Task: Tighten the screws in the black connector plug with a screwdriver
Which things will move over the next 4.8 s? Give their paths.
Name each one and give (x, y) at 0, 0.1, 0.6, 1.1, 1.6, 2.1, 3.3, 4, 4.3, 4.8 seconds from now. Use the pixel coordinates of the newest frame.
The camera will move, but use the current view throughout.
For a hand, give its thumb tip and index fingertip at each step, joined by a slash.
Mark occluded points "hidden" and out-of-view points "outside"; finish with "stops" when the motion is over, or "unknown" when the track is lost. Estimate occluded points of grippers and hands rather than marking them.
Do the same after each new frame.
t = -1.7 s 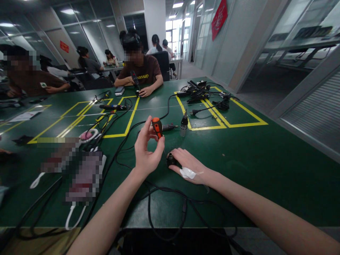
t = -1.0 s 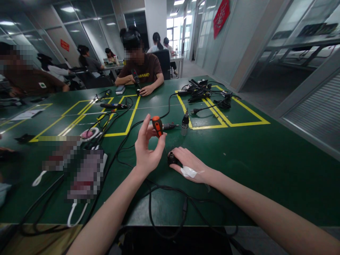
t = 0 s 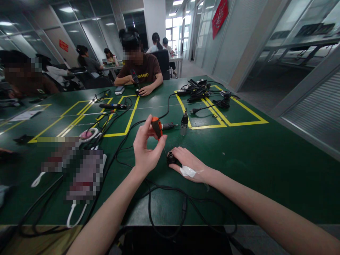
left hand: (166, 136)/(150, 115) (165, 136)/(149, 114) (165, 138)/(152, 116) (162, 137)/(150, 115) (164, 137)/(149, 114) (166, 136)/(153, 116) (159, 135)/(150, 117) (160, 136)/(149, 121) (163, 136)/(152, 130) (163, 136)/(152, 128)

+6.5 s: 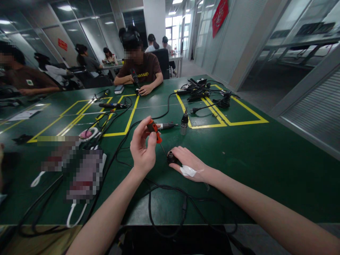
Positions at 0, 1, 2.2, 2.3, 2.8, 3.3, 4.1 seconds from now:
left hand: (154, 134)/(150, 118) (160, 134)/(150, 118) (165, 136)/(153, 116) (163, 135)/(151, 115) (164, 136)/(156, 119) (165, 136)/(161, 125) (164, 136)/(156, 119)

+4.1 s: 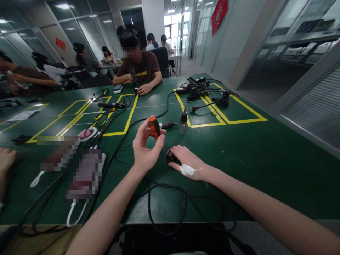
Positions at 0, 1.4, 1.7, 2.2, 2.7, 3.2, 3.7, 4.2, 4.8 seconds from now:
left hand: (163, 135)/(155, 118) (159, 135)/(156, 121) (162, 136)/(150, 122) (162, 136)/(156, 131) (164, 136)/(161, 130) (162, 134)/(167, 130) (162, 135)/(167, 123) (164, 136)/(159, 136) (165, 140)/(162, 132)

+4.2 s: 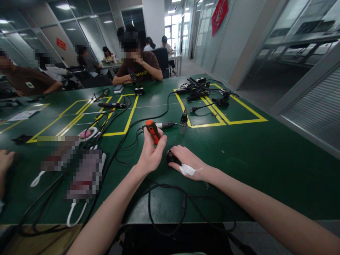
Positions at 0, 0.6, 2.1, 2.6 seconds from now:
orange and black screwdriver: (155, 135) (162, 132) stops

